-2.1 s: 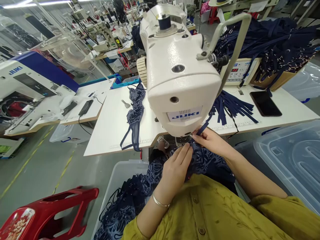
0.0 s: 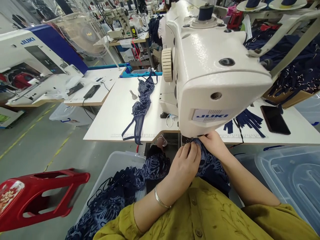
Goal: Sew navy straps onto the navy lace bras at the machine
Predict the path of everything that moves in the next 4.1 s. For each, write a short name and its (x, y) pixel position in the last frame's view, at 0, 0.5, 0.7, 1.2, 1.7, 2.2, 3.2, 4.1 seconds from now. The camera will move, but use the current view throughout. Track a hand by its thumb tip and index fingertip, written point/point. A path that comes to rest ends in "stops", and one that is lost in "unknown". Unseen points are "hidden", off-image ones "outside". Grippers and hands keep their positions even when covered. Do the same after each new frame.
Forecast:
left hand: (196, 155)/(199, 145) (198, 153)/(197, 142) stops
right hand: (196, 133)/(196, 137) (195, 130)/(191, 125) (195, 130)/(190, 124) (195, 130)/(191, 125) (194, 129)/(190, 123) (195, 129)/(191, 129) (196, 128)/(191, 122) (194, 130)/(191, 128)

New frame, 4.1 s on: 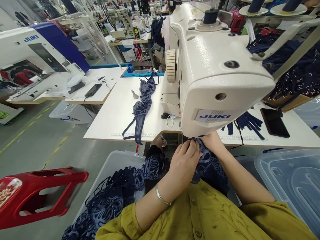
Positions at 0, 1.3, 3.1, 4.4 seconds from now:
navy lace bra: (206, 165) (196, 179) (176, 165) (198, 175)
navy strap with metal slider: hidden (217, 166) hidden (196, 163)
left hand: (201, 153)/(199, 144) (190, 155)/(195, 155) (149, 151)/(145, 148) (191, 161)/(192, 163)
right hand: (195, 130)/(192, 129) (205, 174)/(202, 176) (277, 133)/(270, 131) (200, 163)/(195, 165)

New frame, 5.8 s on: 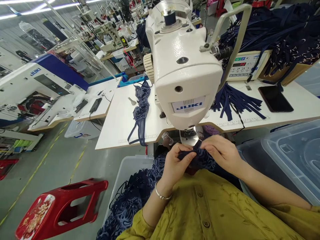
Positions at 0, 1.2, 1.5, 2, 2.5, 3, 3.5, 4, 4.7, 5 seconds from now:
navy lace bra: (199, 161) (200, 163) (200, 163) (195, 157) (201, 156) (201, 155) (199, 156) (199, 159) (197, 157) (200, 157)
navy strap with metal slider: (198, 145) (216, 153) (213, 149) (197, 134) (198, 129) (195, 131) (204, 134) (214, 144) (199, 133) (196, 131)
left hand: (195, 154)/(190, 153) (197, 155)/(198, 155) (198, 154)/(196, 154) (187, 147)/(180, 140) (192, 150)/(197, 143) (194, 149)/(198, 142) (194, 145)/(192, 141) (194, 150)/(196, 145) (188, 148)/(188, 141) (192, 152)/(196, 143)
right hand: (203, 146)/(200, 148) (202, 154)/(204, 156) (201, 152)/(203, 152) (193, 138)/(192, 138) (195, 128)/(198, 131) (194, 130)/(198, 133) (197, 143)/(197, 144) (201, 150)/(199, 150) (193, 138)/(192, 139) (193, 134)/(195, 132)

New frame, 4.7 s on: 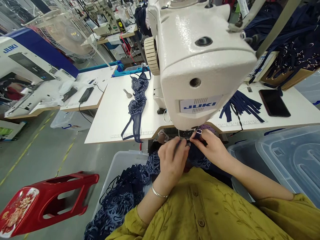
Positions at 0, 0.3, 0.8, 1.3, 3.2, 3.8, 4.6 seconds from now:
navy lace bra: (196, 159) (199, 159) (201, 155) (202, 156) (208, 162) (202, 161) (196, 156)
navy strap with metal slider: (199, 134) (196, 131) (193, 132) (194, 131) hidden hidden hidden
left hand: (187, 149)/(187, 141) (190, 153)/(195, 144) (194, 146)/(192, 136) (194, 145)/(193, 134) (171, 161)/(173, 163) (195, 154)/(193, 158) (203, 161)/(196, 157)
right hand: (193, 138)/(192, 139) (193, 134)/(194, 132) (192, 122)/(189, 122) (191, 120)/(189, 118) (244, 172)/(241, 171) (203, 141)/(206, 151) (200, 144)/(198, 147)

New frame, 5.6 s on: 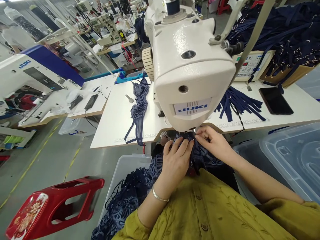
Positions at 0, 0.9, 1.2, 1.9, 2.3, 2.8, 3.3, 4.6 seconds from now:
navy lace bra: (197, 155) (198, 153) (197, 152) (197, 152) (201, 151) (198, 152) (197, 152) (202, 148)
left hand: (187, 151)/(193, 142) (186, 145)/(191, 135) (186, 144)/(191, 135) (185, 144)/(189, 135) (195, 150)/(192, 135) (189, 152)/(193, 138) stops
right hand: (196, 136)/(196, 134) (196, 129)/(196, 127) (196, 129)/(197, 129) (194, 130)/(196, 131) (196, 128)/(198, 129) (195, 130)/(197, 130) (195, 129)/(195, 127) (203, 135)/(204, 137)

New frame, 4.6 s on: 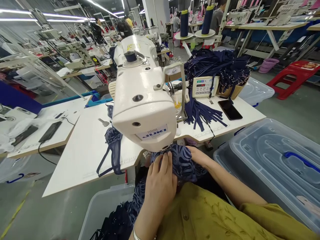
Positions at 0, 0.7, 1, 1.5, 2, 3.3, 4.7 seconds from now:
navy lace bra: (182, 164) (185, 176) (182, 172) (184, 173) (175, 177) (178, 174) (181, 172)
navy strap with metal slider: hidden (195, 114) (197, 113) (198, 127) (193, 138) (186, 133) hidden
left hand: (170, 171)/(171, 153) (171, 164)/(171, 166) (169, 157)/(166, 154) (177, 164)/(173, 157) (168, 166)/(172, 160) (172, 164)/(175, 156) (173, 162)/(171, 152)
right hand: (181, 150)/(183, 152) (195, 124)/(194, 127) (196, 122)/(196, 122) (195, 135)/(195, 135) (172, 147)/(173, 146) (169, 140)/(168, 138) unknown

